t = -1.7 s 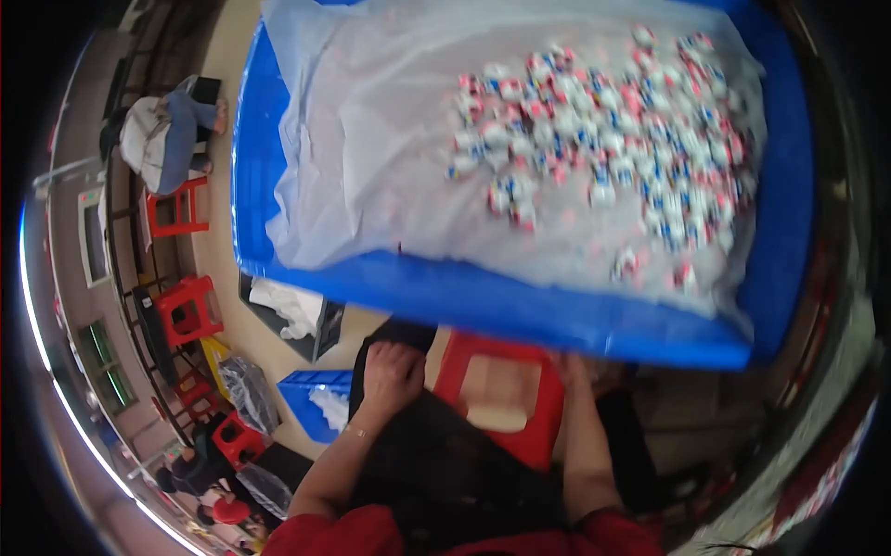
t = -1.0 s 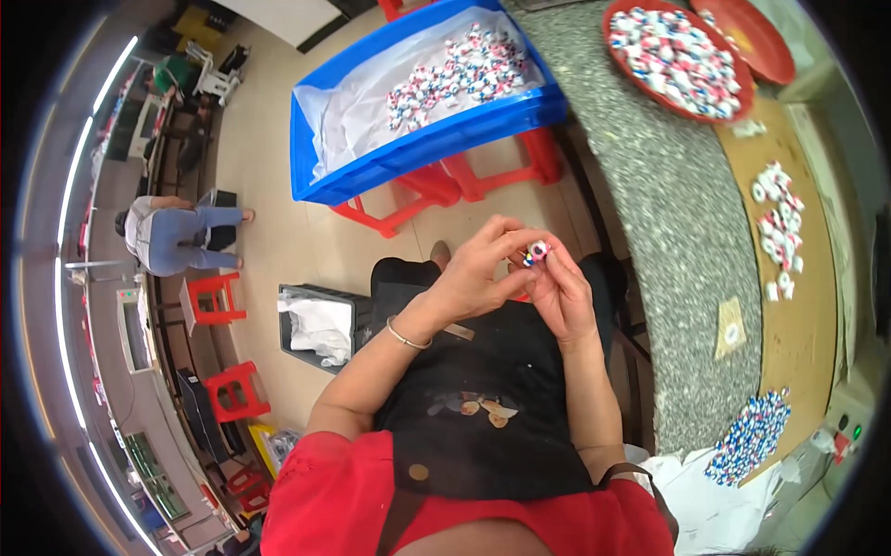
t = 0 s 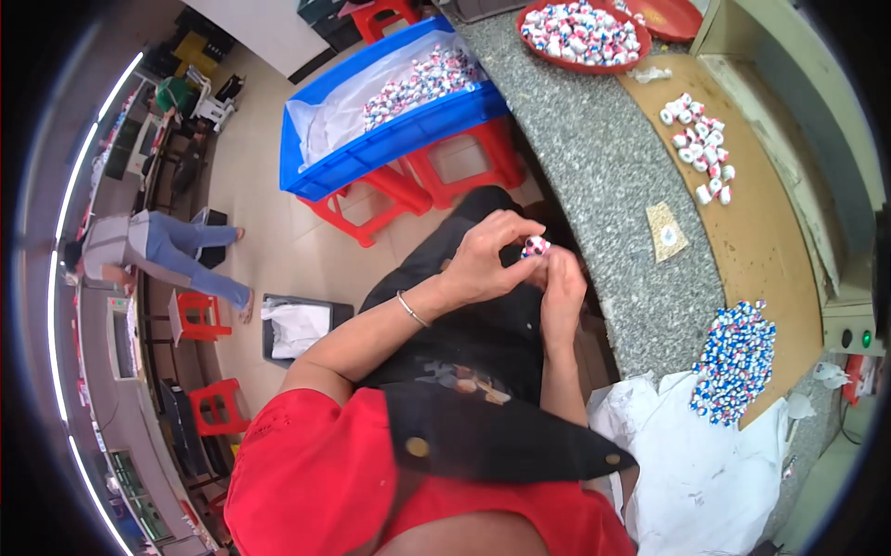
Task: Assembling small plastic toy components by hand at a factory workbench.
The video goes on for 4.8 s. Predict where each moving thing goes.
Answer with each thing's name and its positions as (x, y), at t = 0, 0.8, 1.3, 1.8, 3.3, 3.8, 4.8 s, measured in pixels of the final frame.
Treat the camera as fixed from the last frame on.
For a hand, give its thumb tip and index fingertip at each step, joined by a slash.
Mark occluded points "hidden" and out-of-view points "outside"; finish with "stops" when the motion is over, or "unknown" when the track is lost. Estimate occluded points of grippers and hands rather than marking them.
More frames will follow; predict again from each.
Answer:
red scalloped plate: (582, 36) (582, 36) (608, 50) (522, 60) (297, 59) (545, 45) (599, 41)
heap of assembled toy figures: (581, 33) (581, 33) (599, 47) (500, 58) (353, 101) hidden hidden
assembled toy figure: (535, 247) (572, 34) hidden hidden hidden hidden hidden
left hand: (533, 250)/(539, 228) (578, 41)/(576, 21) (558, 41)/(561, 48) (455, 53)/(483, 57) (295, 94)/(298, 64) (484, 39)/(488, 34) (519, 201)/(523, 219)
right hand: (559, 254)/(540, 251) (571, 285)/(568, 281) (655, 79)/(650, 88) (584, 82)/(596, 86) (546, 188)/(548, 182) (569, 328)/(571, 319) (550, 397)/(554, 384)

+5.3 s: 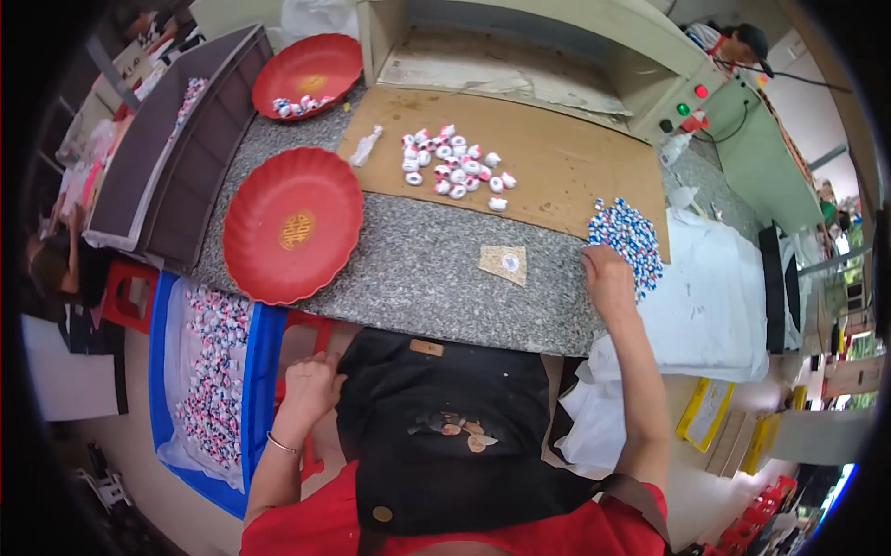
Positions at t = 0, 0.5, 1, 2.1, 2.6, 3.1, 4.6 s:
white and pink toy head: (497, 203) (483, 233) (467, 270) (476, 266) (501, 286) (494, 292) (260, 258)
white and pink toy head: (496, 183) (496, 183) (496, 183) (496, 183) (496, 183) (496, 183) (454, 260)
small blue toy body: hidden hidden (551, 279) (519, 259) (517, 287) (507, 297) hidden
left hand: (347, 377)/(341, 352) (491, 216)/(502, 209) (462, 279)/(476, 263) (483, 287)/(485, 260) (496, 299)/(507, 275) (490, 296)/(506, 286) (458, 278)/(463, 255)
right hand: (585, 260)/(587, 254) (591, 244)/(587, 236) (553, 283)/(555, 272) (523, 267)/(521, 257) (519, 295)/(517, 285) (514, 306)/(509, 291) (569, 293)/(565, 284)

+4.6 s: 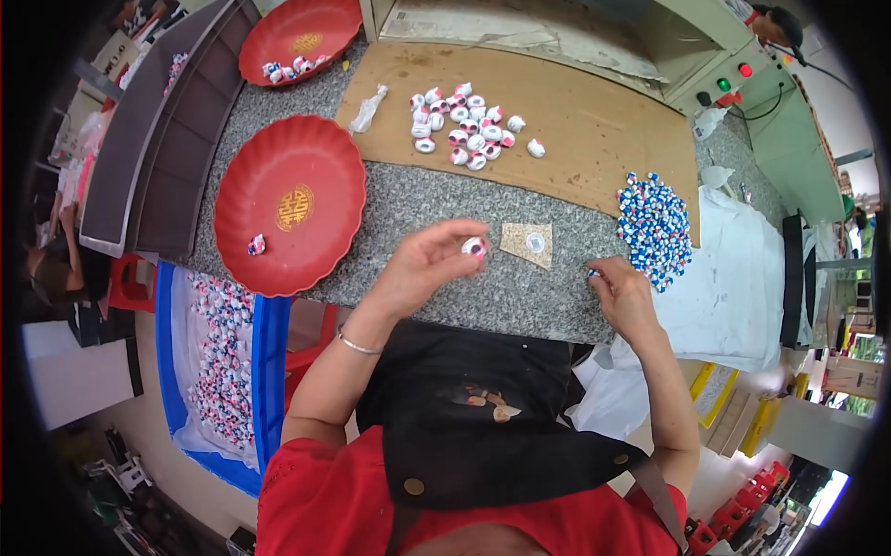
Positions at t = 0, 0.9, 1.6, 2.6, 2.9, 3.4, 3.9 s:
white and pink toy head: (473, 247) (488, 261) (515, 287) (304, 256) stops
white and pink toy head: (536, 147) (536, 147) (536, 147) (536, 147) (511, 182) (459, 254) (485, 265)
small blue toy body: (593, 274) (533, 243) (529, 287) (300, 265) stops
left hand: (476, 264)/(483, 238) (492, 275)/(494, 249) (516, 293)/(536, 282) (436, 189)/(438, 162) (531, 156)/(534, 152) (455, 260)/(470, 240) (487, 282)/(492, 251)
right hand: (595, 278)/(591, 269) (542, 248)/(540, 240) (529, 297)/(525, 284) (620, 229)/(618, 220) (595, 272)/(594, 262) (555, 251)/(554, 240) (540, 247)/(539, 241)

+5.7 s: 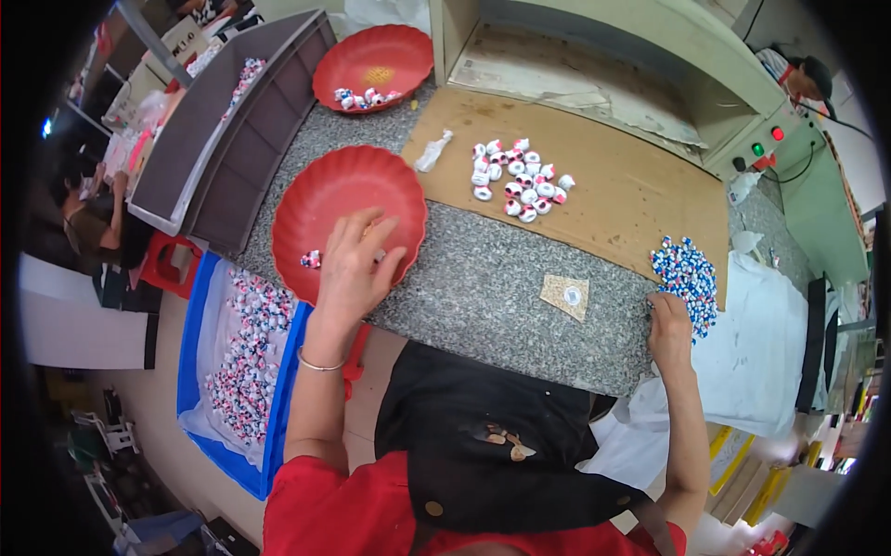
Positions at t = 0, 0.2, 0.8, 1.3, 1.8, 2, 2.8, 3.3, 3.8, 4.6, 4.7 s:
white and pink toy head: (482, 193) (482, 193) (517, 245) (529, 306) (518, 304) (516, 309) (555, 332) (558, 344) (385, 236) (382, 260) (382, 260)
small blue toy body: hidden hidden (619, 306) (614, 309) (575, 291) (574, 298) (569, 328) (567, 344) (395, 228) hidden hidden
small white glue bottle: (745, 242) (745, 242) (745, 242) (745, 242) (745, 242) (745, 242) (745, 242) (745, 242) (745, 242) (647, 307) (623, 312)
left hand: (399, 249)/(400, 229) (464, 224)/(467, 208) (512, 248)/(517, 232) (527, 324)/(536, 295) (514, 323)/(525, 293) (516, 326)/(524, 295) (548, 340)/(561, 314) (554, 343)/(571, 339) (390, 246)/(392, 222) (464, 311)/(466, 296) (459, 300)/(460, 285)
right hand: (657, 313)/(652, 301) (657, 314)/(650, 298) (612, 314)/(613, 298) (617, 315)/(617, 303) (581, 298)/(581, 292) (579, 299)/(581, 294) (571, 336)/(570, 329) (567, 352)/(566, 343) (744, 260)/(762, 260) (642, 311)/(633, 289) (615, 316)/(613, 295)

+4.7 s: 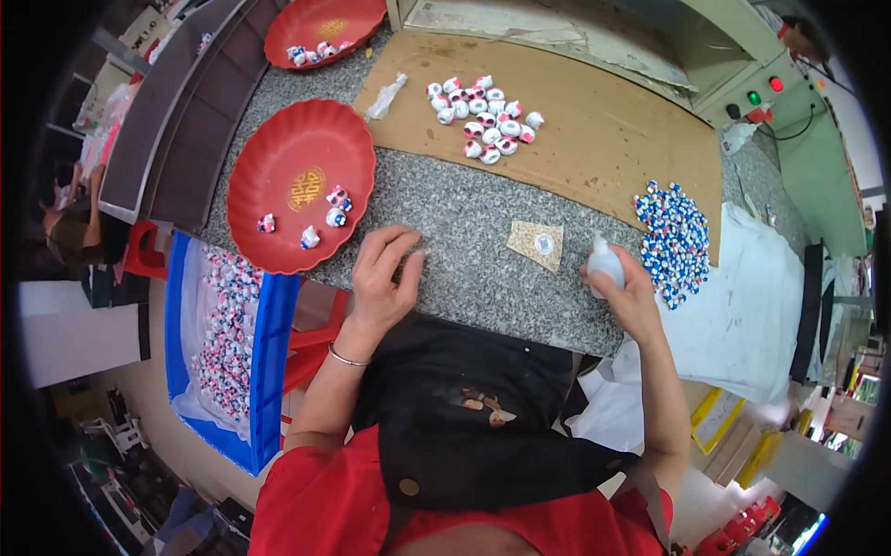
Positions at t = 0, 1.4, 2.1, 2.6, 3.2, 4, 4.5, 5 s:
white and pink toy head: (472, 149) (472, 149) (472, 149) (472, 149) (476, 154) (463, 223) (468, 251) (499, 248)
small blue toy body: hidden hidden hidden hidden hidden (599, 272) (554, 247) (551, 244)
small white glue bottle: (604, 267) (579, 259) (742, 193) stops
right hand: (596, 271)/(594, 247) (584, 278)/(587, 246) (732, 190)/(739, 183) (724, 215)/(730, 210) (634, 208)/(633, 201) (603, 280)/(603, 270) (566, 252)/(563, 243) (566, 254)/(560, 244)

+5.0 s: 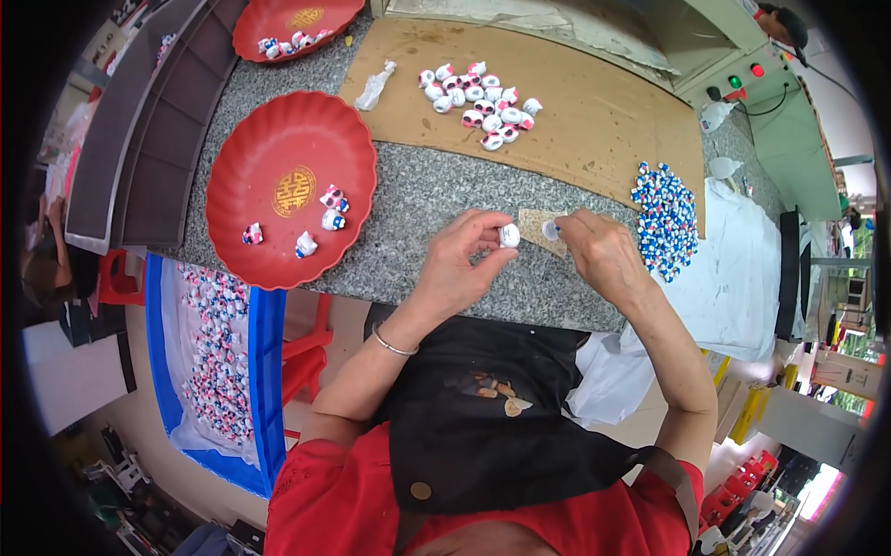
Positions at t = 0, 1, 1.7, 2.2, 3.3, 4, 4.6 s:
white and pink toy head: (510, 236) (538, 268) (314, 217) (297, 228) stops
white and pink toy head: (491, 142) (491, 142) (491, 142) (491, 142) (491, 142) (485, 261) (498, 248)
small blue toy body: (557, 228) (549, 267) hidden hidden hidden hidden hidden
small blue toy body: hidden hidden hidden hidden hidden (577, 236) (554, 227)
left hand: (512, 254)/(511, 223) (530, 269)/(547, 262) (322, 226)/(320, 204) (483, 214)/(491, 182) (497, 146)/(491, 130) (491, 272)/(497, 235) (501, 267)/(508, 234)
right hand: (572, 237)/(566, 227) (553, 275)/(547, 263) (644, 164)/(643, 156) (645, 165)/(640, 157) (619, 198)/(618, 193) (587, 243)/(586, 233) (570, 236)/(564, 225)

